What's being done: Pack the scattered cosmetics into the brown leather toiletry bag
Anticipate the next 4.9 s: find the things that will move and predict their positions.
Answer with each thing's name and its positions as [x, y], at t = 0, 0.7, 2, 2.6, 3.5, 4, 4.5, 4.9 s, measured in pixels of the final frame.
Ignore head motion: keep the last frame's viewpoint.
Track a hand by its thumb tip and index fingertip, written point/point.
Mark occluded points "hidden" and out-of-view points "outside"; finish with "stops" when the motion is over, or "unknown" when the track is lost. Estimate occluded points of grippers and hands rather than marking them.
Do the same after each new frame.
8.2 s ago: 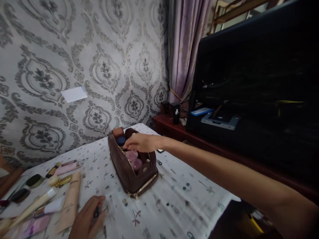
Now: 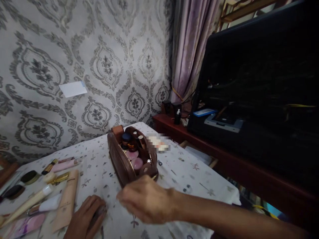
round jar with dark green lid: [30, 177] [30, 177] [30, 177] [30, 177] [28, 175] [70, 194] [86, 198] [85, 203]
left hand: [105, 212]/[106, 205] [92, 203]/[92, 210] [32, 205]/[39, 201] outside [37, 173]/[33, 169] [65, 202]/[70, 183] [92, 201]/[87, 185] [87, 208]/[81, 193]
right hand: [123, 203]/[119, 205] [85, 192]/[85, 195] [84, 194]/[87, 194] [83, 194]/[87, 195] [84, 192]/[88, 196] [80, 202]/[82, 188] [86, 199]/[86, 185] [78, 220]/[81, 196]

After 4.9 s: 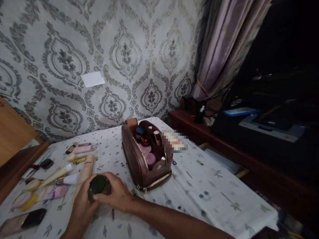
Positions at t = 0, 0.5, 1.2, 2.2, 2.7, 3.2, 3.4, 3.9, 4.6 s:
round jar with dark green lid: [99, 186] [99, 186] [105, 165] [138, 130] hidden hidden hidden hidden hidden
left hand: [100, 191]/[96, 176] [101, 194]/[89, 176] [106, 185]/[103, 167] [111, 181]/[117, 178] [118, 185]/[122, 187] [120, 188]/[124, 189] [120, 189]/[124, 189] [121, 190]/[125, 191] [121, 193]/[126, 193]
right hand: [93, 200]/[96, 180] [93, 197]/[99, 180] [104, 173]/[113, 157] [139, 136]/[134, 125] [142, 142]/[139, 140] [144, 145]/[143, 145] [144, 147]/[142, 146] stops

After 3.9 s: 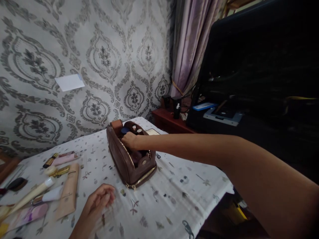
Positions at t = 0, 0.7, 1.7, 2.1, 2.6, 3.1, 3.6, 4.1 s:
beige glass foundation bottle: outside outside outside outside outside [85, 204] [90, 197] [91, 197]
black square foundation cap: outside outside outside outside outside [80, 189] [45, 186] [69, 188]
left hand: [110, 191]/[114, 192] [111, 194]/[115, 193] [76, 180]/[83, 178] outside/[2, 215] outside [78, 204]/[78, 195] [43, 184]/[50, 185] [63, 187]/[67, 185]
right hand: [130, 146]/[127, 145] [130, 147]/[126, 145] [82, 211]/[94, 212] [79, 203]/[89, 207] [78, 206]/[88, 211] [75, 226]/[72, 202] [82, 209]/[91, 201] [82, 206]/[90, 202]

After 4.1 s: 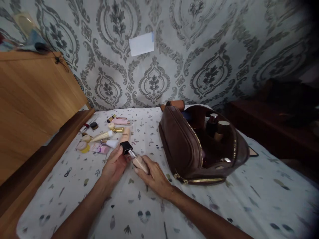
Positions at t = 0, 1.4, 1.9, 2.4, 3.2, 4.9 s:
beige glass foundation bottle: [140, 164] [146, 168] [139, 170] [180, 155] [218, 137] hidden
black square foundation cap: [126, 147] [133, 162] [136, 168] [166, 160] [217, 126] [202, 136]
left hand: [124, 145]/[125, 144] [137, 167]/[131, 156] unknown
right hand: [135, 169]/[141, 170] [133, 176]/[135, 161] [132, 178]/[135, 159] [153, 175]/[155, 138] [213, 136]/[210, 123] [192, 168]/[201, 182]

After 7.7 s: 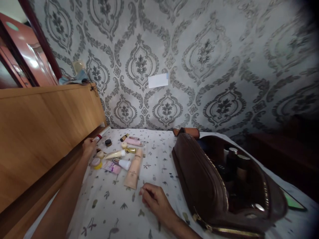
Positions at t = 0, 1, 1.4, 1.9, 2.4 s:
right hand: [139, 188]/[141, 198] [168, 175]/[166, 183] [164, 181]/[164, 184] stops

